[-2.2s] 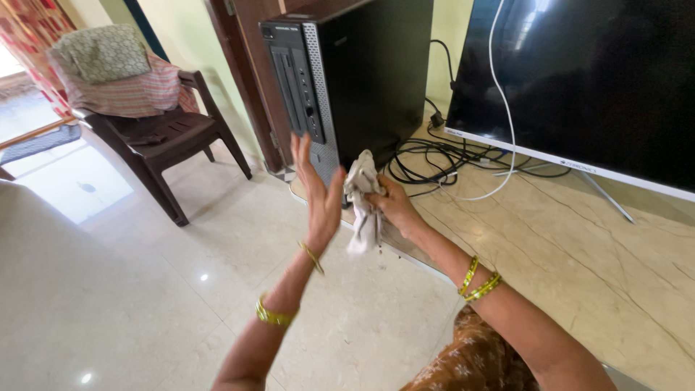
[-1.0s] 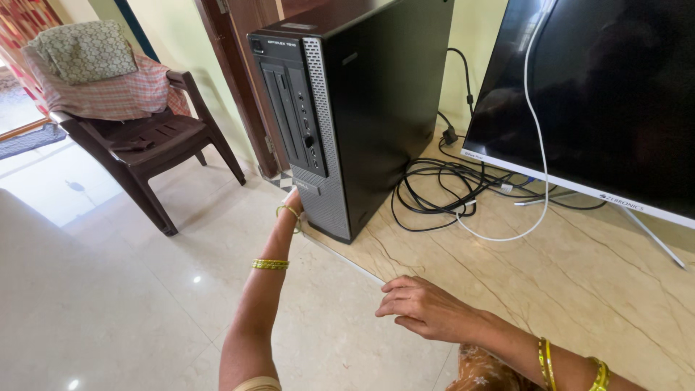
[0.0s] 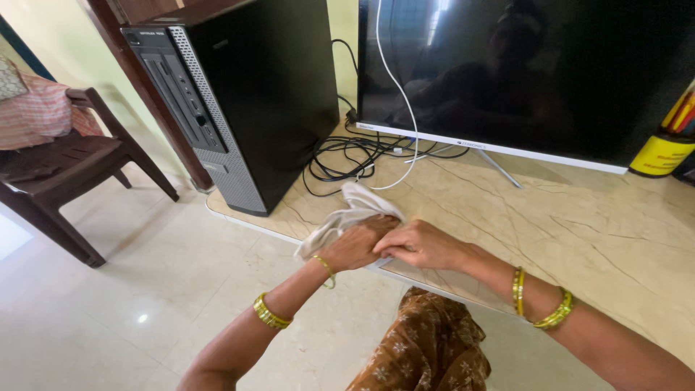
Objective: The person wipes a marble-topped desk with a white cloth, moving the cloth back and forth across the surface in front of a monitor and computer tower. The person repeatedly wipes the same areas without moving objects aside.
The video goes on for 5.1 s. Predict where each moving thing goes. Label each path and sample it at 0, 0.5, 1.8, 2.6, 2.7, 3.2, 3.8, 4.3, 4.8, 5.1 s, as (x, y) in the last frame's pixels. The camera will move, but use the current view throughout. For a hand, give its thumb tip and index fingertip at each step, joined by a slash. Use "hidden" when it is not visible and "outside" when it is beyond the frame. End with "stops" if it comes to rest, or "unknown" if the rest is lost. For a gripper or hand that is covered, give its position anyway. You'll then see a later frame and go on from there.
white cloth: (350, 217) (468, 189) (582, 203) (408, 183) (387, 179) (446, 216) (459, 213) (538, 226) (575, 210) (626, 200)
left hand: (394, 249)/(400, 226) (516, 212)/(519, 199) (631, 242)/(627, 230) (447, 200)/(445, 180) (424, 194)/(420, 177) (484, 253)/(497, 233) (466, 221)/(464, 199) (562, 247)/(546, 211) (591, 224)/(603, 186) (622, 254)/(619, 215)
right hand: (388, 252)/(376, 253) (548, 210)/(538, 210) (656, 211)/(643, 201) (643, 213)/(633, 200) (646, 214)/(636, 201) (480, 210)/(469, 199) (469, 234)/(473, 197) (562, 228)/(552, 213) (569, 225)/(566, 198) (611, 202)/(623, 183)

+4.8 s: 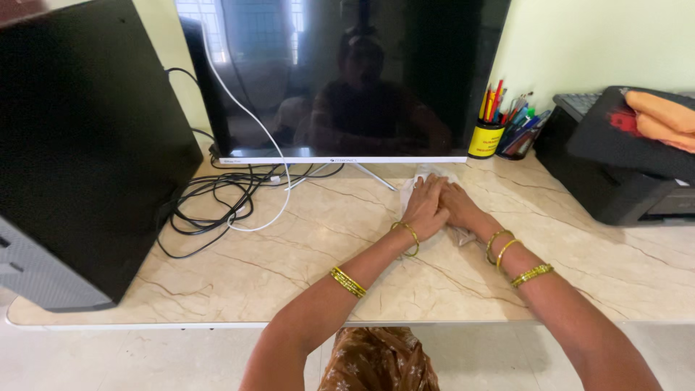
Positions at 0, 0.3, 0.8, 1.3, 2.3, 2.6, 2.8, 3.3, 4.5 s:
white cloth: (432, 198) (464, 180) (517, 181) (517, 242) (482, 229) (564, 247) (507, 276) (417, 195) (406, 206)
left hand: (445, 210)/(445, 175) (472, 228)/(462, 195) (489, 231)/(477, 205) (483, 231)/(479, 208) (460, 229)/(451, 200) (460, 230)/(449, 205) (460, 229)/(448, 205) (468, 215)/(456, 186) (447, 205)/(433, 183)
right hand: (432, 212)/(423, 189) (454, 184)/(458, 166) (508, 186)/(506, 178) (500, 247)/(508, 224) (470, 237)/(465, 212) (547, 248)/(557, 226) (491, 279)/(493, 249) (413, 205)/(404, 184) (410, 225)/(403, 203)

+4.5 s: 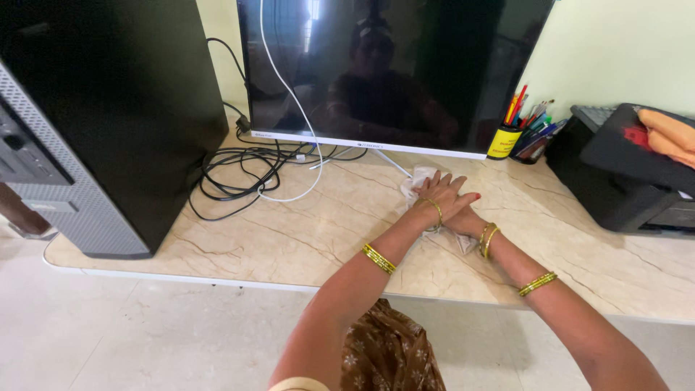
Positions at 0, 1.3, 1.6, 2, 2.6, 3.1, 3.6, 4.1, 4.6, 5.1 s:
white cloth: (432, 198) (364, 198) (280, 238) (420, 263) (237, 244) (361, 252) (484, 252) (491, 244) (470, 185) (404, 167)
left hand: (476, 198)/(463, 177) (384, 204)/(364, 176) (304, 239)/(280, 209) (441, 280)/(423, 240) (259, 241)/(232, 217) (385, 264)/(365, 228) (493, 232)/(483, 210) (473, 195)/(464, 184) (483, 210)/(462, 180) (488, 194)/(453, 166)
right hand: (435, 215)/(430, 195) (471, 188)/(462, 182) (455, 193)/(448, 186) (457, 198)/(450, 190) (460, 198)/(455, 190) (459, 195)/(451, 186) (473, 196)/(465, 186) (488, 255)/(486, 228) (456, 206)/(454, 181) (409, 171)/(405, 152)

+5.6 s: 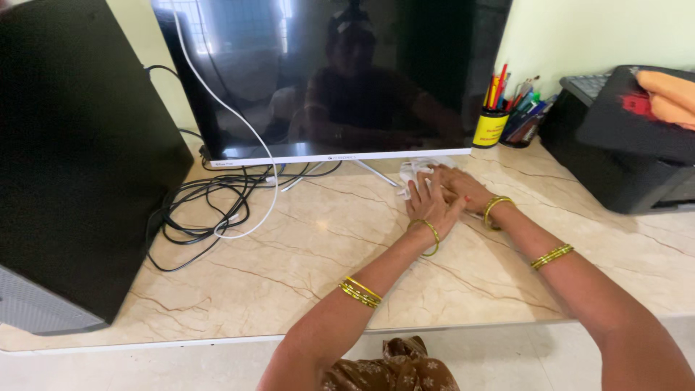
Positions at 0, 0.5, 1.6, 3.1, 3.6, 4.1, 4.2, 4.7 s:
white cloth: (426, 176) (557, 203) outside (523, 249) (487, 206) (528, 219) (520, 219) (428, 243)
left hand: (467, 201)/(434, 168) (462, 207)/(436, 176) (453, 216)/(432, 184) (456, 217)/(433, 183) (459, 220)/(437, 185) (461, 220)/(439, 184) (461, 220)/(439, 185) (456, 206)/(433, 176)
right hand: (435, 194)/(424, 175) (548, 211)/(544, 191) outside (520, 264)/(517, 235) (479, 223)/(482, 197) (519, 234)/(523, 208) (509, 236)/(515, 210) (425, 260)/(426, 233)

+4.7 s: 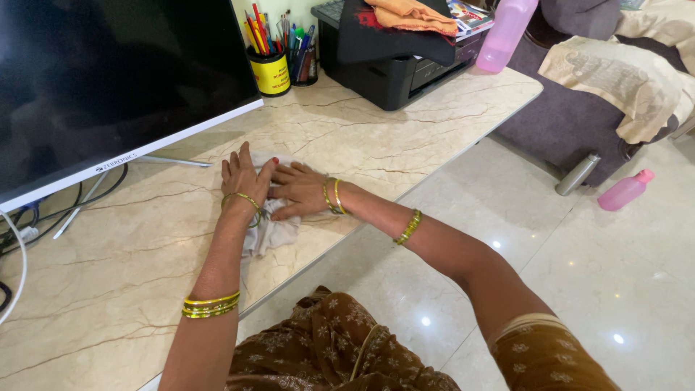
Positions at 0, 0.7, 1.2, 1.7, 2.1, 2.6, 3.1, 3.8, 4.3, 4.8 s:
white cloth: (271, 206) (268, 222) (220, 177) (220, 167) (183, 165) (206, 162) (188, 203) (182, 212) (247, 144) (310, 94)
left hand: (277, 160)/(244, 142) (273, 160)/(237, 140) (272, 156)/(250, 144) (276, 152)/(240, 139) (265, 144)/(228, 131) (267, 143)/(229, 128) (272, 143)/(234, 121) (256, 137)/(225, 115) (287, 158)/(257, 136) (286, 160)/(256, 140)
right hand: (275, 223)/(266, 199) (266, 234)/(257, 210) (240, 190)/(211, 177) (227, 148)/(220, 151) (189, 153)/(178, 141) (236, 164)/(219, 146) (202, 214)/(176, 201) (196, 226)/(166, 213) (267, 152)/(247, 140) (312, 101)/(310, 88)

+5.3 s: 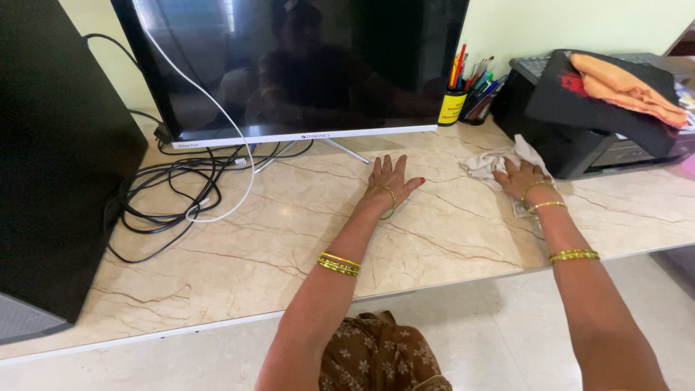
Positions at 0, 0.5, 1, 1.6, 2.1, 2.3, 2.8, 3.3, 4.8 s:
white cloth: (508, 171) (432, 234) (299, 189) (277, 263) (210, 262) (145, 278) (329, 263) (394, 205) (361, 284)
left hand: (423, 180)/(403, 155) (431, 191)/(412, 159) (406, 206)/(391, 166) (302, 253)/(274, 219) (243, 258)/(217, 233) (180, 264)/(142, 246) (370, 275)/(356, 237) (429, 218)/(415, 188) (373, 293)/(395, 278)
right hand: (495, 174)/(505, 158) (427, 248)/(424, 218) (297, 204)/(292, 178) (294, 251)/(272, 244) (318, 208)/(304, 208) (311, 199)/(297, 200) (404, 176)/(394, 169) (438, 170)/(431, 160) (435, 168)/(428, 158)

